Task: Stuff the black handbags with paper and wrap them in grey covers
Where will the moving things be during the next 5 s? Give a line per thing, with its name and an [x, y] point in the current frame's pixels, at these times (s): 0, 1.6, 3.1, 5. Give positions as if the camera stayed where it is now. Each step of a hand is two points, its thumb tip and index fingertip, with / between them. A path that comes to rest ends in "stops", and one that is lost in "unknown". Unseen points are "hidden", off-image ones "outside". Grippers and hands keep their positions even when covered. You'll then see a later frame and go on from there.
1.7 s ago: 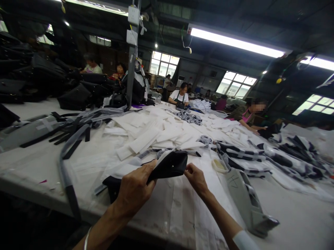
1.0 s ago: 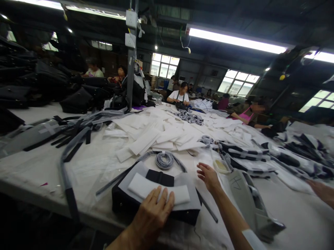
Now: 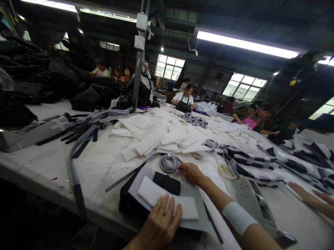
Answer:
left hand: [175, 219]/[180, 206] [173, 211]/[184, 201] [174, 213]/[177, 201] [162, 205]/[176, 197]
right hand: [181, 171]/[178, 172] outside [190, 194]/[191, 200] unknown

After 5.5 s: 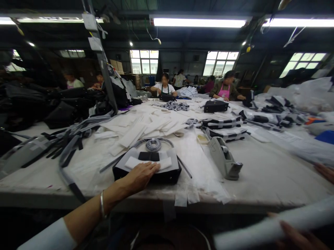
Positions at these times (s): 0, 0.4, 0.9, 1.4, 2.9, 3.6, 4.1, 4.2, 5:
rolled grey cover: hidden [148, 183] [143, 176] [136, 177] stops
left hand: [146, 176]/[159, 167] [146, 170]/[160, 165] [148, 175]/[161, 167] [156, 177]/[159, 167] [154, 176]/[160, 167] [155, 176]/[161, 167] [153, 174]/[157, 165] [153, 175]/[158, 167] [154, 178]/[161, 173]

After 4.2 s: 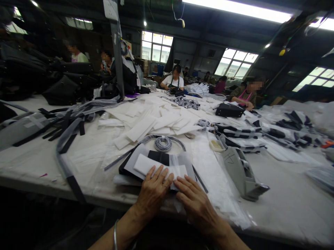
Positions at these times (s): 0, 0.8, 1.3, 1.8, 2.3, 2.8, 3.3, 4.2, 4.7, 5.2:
left hand: [168, 183]/[173, 174] [170, 188]/[177, 182] [170, 186]/[175, 176] [174, 184]/[175, 185] [174, 184]/[174, 186] [173, 184]/[173, 182] [171, 183]/[178, 178] [172, 182]/[178, 180] [169, 182]/[177, 180] [171, 185]/[180, 182]
right hand: [184, 197]/[177, 199] [179, 217]/[172, 225] [188, 199]/[179, 203] [186, 197]/[175, 197] [171, 155]/[171, 158] [168, 155]/[173, 161] [185, 163]/[176, 157] [185, 160]/[182, 160] [183, 163]/[177, 165] [184, 174]/[178, 172]

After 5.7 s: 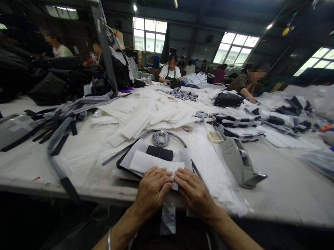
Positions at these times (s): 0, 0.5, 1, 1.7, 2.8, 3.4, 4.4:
strip of clear tape: [168, 218] [168, 218] [180, 212] [174, 176] [174, 167] stops
left hand: [170, 183]/[175, 182] [171, 182]/[174, 183] [172, 181]/[174, 181] [168, 181]/[176, 180] [172, 184]/[179, 180] [176, 183]/[181, 176] [176, 183]/[181, 178]
right hand: [182, 185]/[173, 176] [183, 221]/[172, 210] [187, 212]/[178, 215] [183, 186]/[172, 188] [175, 169]/[178, 170] [187, 156]/[189, 158] [265, 164]/[267, 168]

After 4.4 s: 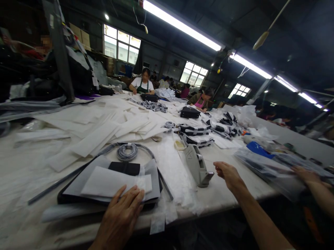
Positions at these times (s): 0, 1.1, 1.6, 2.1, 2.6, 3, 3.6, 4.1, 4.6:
left hand: [140, 202]/[146, 194] [138, 205]/[144, 194] [138, 205]/[144, 194] [137, 205]/[144, 194] [139, 202]/[144, 194] [139, 204]/[143, 188] [138, 188]/[145, 177] [146, 191]/[149, 182] [84, 197]/[91, 187]
right hand: [212, 165]/[214, 168] [141, 186]/[140, 184] [139, 182]/[140, 175] [143, 170]/[143, 168] [143, 163]/[141, 165] [142, 231]/[135, 239] [165, 205]/[165, 211] [132, 177]/[127, 170] [116, 184]/[113, 173]

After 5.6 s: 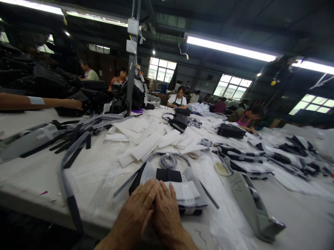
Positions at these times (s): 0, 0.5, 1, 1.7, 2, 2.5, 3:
left hand: [145, 203]/[156, 190] [145, 203]/[157, 192] [144, 203]/[154, 193] [135, 201]/[144, 193] [140, 200]/[154, 189] [140, 200]/[153, 191] [144, 208]/[152, 195]
right hand: [154, 203]/[150, 185] [184, 217]/[183, 177] [177, 213]/[177, 180] [162, 201]/[156, 186] [163, 204]/[155, 189] [161, 200]/[158, 187] [160, 202]/[156, 189]

